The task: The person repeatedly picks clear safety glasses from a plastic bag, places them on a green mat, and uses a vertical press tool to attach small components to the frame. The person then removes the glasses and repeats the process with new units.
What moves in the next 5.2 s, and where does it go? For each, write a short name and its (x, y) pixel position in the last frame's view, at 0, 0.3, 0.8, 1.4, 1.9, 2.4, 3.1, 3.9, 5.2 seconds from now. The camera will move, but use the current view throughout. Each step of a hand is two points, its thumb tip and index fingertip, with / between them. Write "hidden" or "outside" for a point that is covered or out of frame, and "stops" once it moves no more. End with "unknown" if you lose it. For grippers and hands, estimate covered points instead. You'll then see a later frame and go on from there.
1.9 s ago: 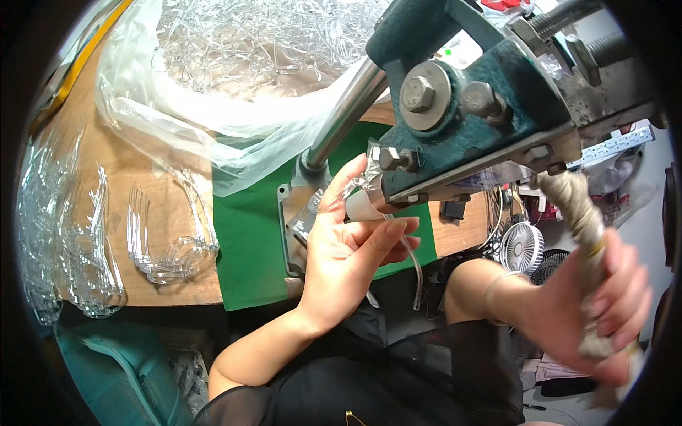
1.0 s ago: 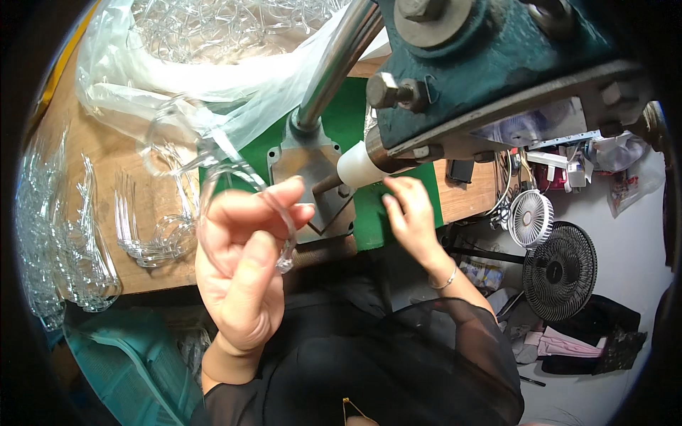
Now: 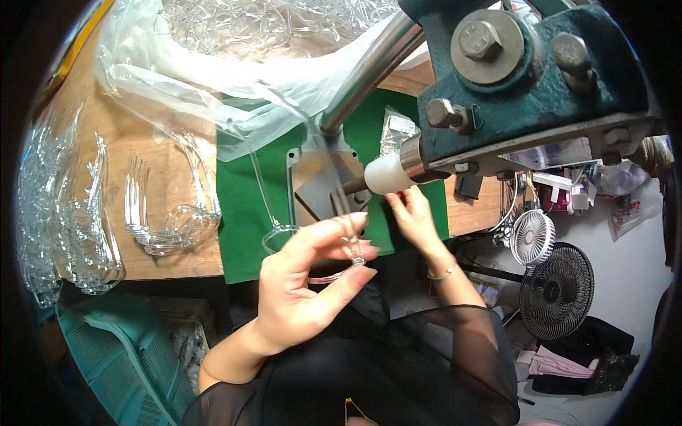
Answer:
clear glasses frame: (318, 243) (313, 254) (314, 265) (307, 267) (309, 269) (314, 270) (362, 194) (357, 197) hidden
stack of clear glasses frames: (173, 213) (173, 213) (173, 213) (173, 213) (173, 213) (173, 213) (173, 213) (173, 213) (111, 139)
left hand: (364, 277)/(351, 220) (365, 282)/(349, 221) (366, 297)/(354, 235) (363, 297)/(349, 233) (364, 301)/(350, 236) (367, 303)/(353, 234) (405, 201)/(386, 141) (405, 208)/(384, 141) (95, 175)/(99, 157)
right hand: (387, 195)/(390, 195) (353, 255)/(364, 246) (359, 279)/(364, 264) (352, 282)/(359, 265) (356, 284)/(364, 267) (358, 283)/(361, 267) unknown

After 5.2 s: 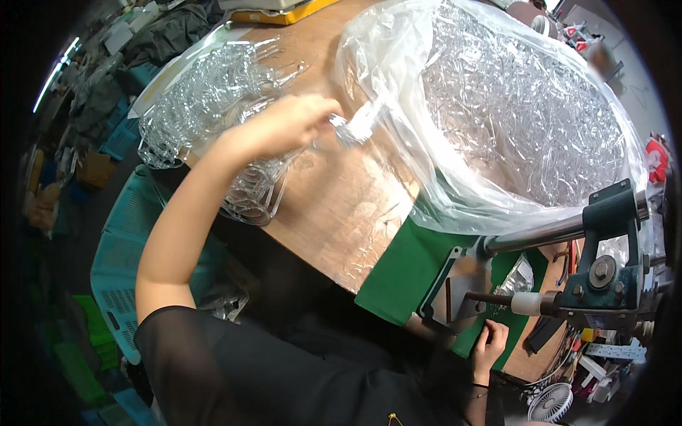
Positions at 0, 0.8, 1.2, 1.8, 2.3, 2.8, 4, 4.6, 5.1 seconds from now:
stack of clear glasses frames: (346, 128) (261, 151) (252, 157) hidden hidden hidden hidden hidden hidden
clear glasses frame: hidden hidden hidden (450, 224) (469, 265) (459, 300) (459, 321) (478, 299) (511, 292)
left hand: (320, 141)/(331, 131) (257, 169)/(219, 155) (431, 118)/(418, 108) (428, 202)/(459, 208) (461, 306)/(454, 267) (474, 337)/(480, 288) (466, 372)/(483, 319) (491, 357)/(505, 291) (531, 326)/(519, 272)
right hand: (487, 329)/(488, 324) (484, 329)/(485, 325) (480, 327)/(483, 323) (481, 317)/(492, 304) (486, 315)/(488, 315) (483, 315)/(485, 314) (471, 348)/(479, 342) (536, 340)/(537, 331) unknown

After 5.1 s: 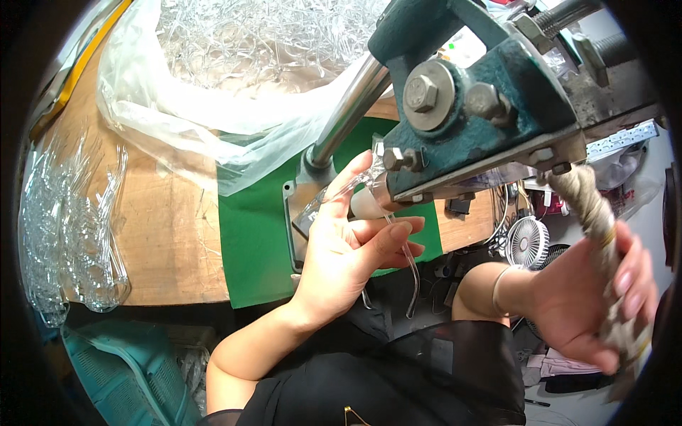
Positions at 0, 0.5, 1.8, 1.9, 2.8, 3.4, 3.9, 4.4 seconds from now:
cloth-wrapped press lever: (599, 229) (618, 177) (613, 148) (613, 148) (613, 148) (613, 148) (613, 148) (642, 164)
clear glasses frame: (350, 202) (340, 202) (266, 270) (265, 273) (286, 290) (301, 287) (304, 291) (334, 222)
left hand: (404, 227)/(353, 168) (400, 241)/(358, 171) (239, 259)/(268, 262) (249, 265)/(274, 232) (349, 305)/(329, 237) (359, 313)/(341, 240) (363, 315)/(346, 241) (395, 227)/(369, 166)

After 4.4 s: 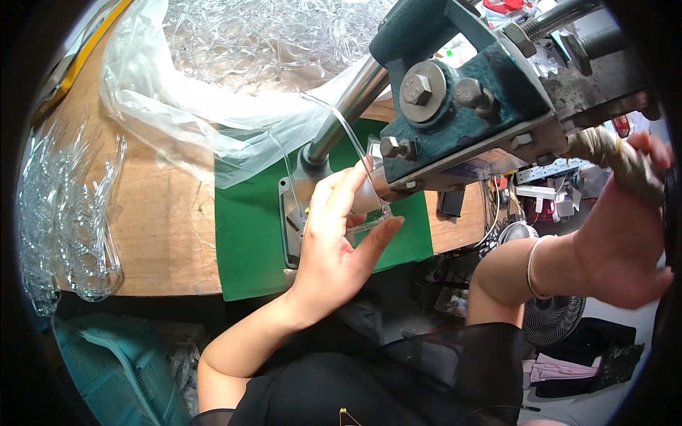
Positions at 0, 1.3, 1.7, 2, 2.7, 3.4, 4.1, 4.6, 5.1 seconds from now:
cloth-wrapped press lever: (627, 165) (595, 150) stops
clear glasses frame: (343, 208) (156, 227) (178, 235) stops
clear glasses frame: hidden hidden hidden (264, 24) (209, 179) (246, 228) (303, 266) (316, 268) (316, 268)
left hand: (395, 223)/(374, 164) (215, 221)/(204, 205) (289, 75)/(286, 72) (258, 36)/(272, 22) (155, 175)/(158, 208) (245, 257)/(260, 207) (349, 301)/(331, 239) (358, 309)/(343, 246) (359, 312)/(349, 249)

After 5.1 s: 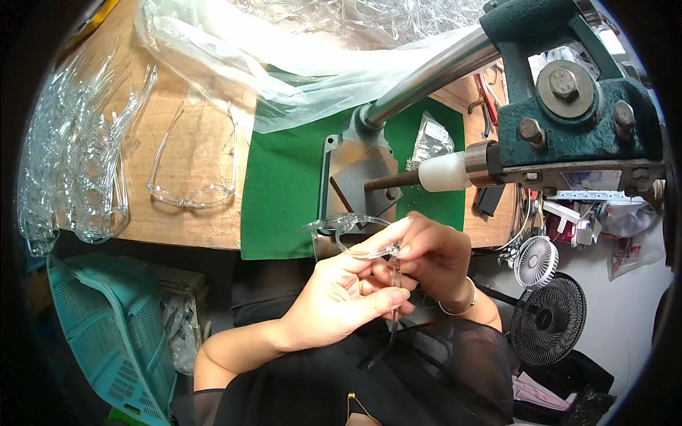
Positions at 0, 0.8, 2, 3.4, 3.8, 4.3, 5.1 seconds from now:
cloth-wrapped press lever: (656, 193) (657, 270) (657, 193) stops
clear glasses frame: (359, 240) (417, 167) (336, 148) (338, 246) (347, 258) (340, 257) (357, 260)
left hand: (400, 296)/(397, 223) (465, 202)/(429, 131) (366, 240)/(367, 182) (385, 284)/(373, 214) (395, 302)/(391, 230) (395, 296)/(390, 226) (405, 298)/(399, 225)

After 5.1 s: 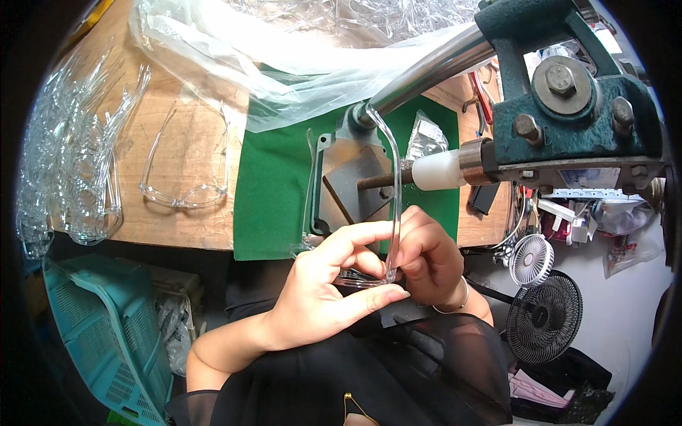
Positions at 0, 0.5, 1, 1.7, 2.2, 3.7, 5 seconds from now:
cloth-wrapped press lever: (654, 192) (654, 192) (658, 203) (661, 216) hidden (657, 185) (657, 185)
clear glasses frame: (350, 261) (348, 265) (418, 186) (407, 201) (193, 212) hidden (186, 181)
clear glasses frame: hidden hidden hidden hidden hidden (292, 144) (329, 226)
left hand: (398, 299)/(392, 225) (395, 303)/(393, 227) (452, 209)/(429, 143) (449, 195)/(438, 136) (251, 218)/(231, 190) (299, 150)/(295, 40) (394, 291)/(385, 217)

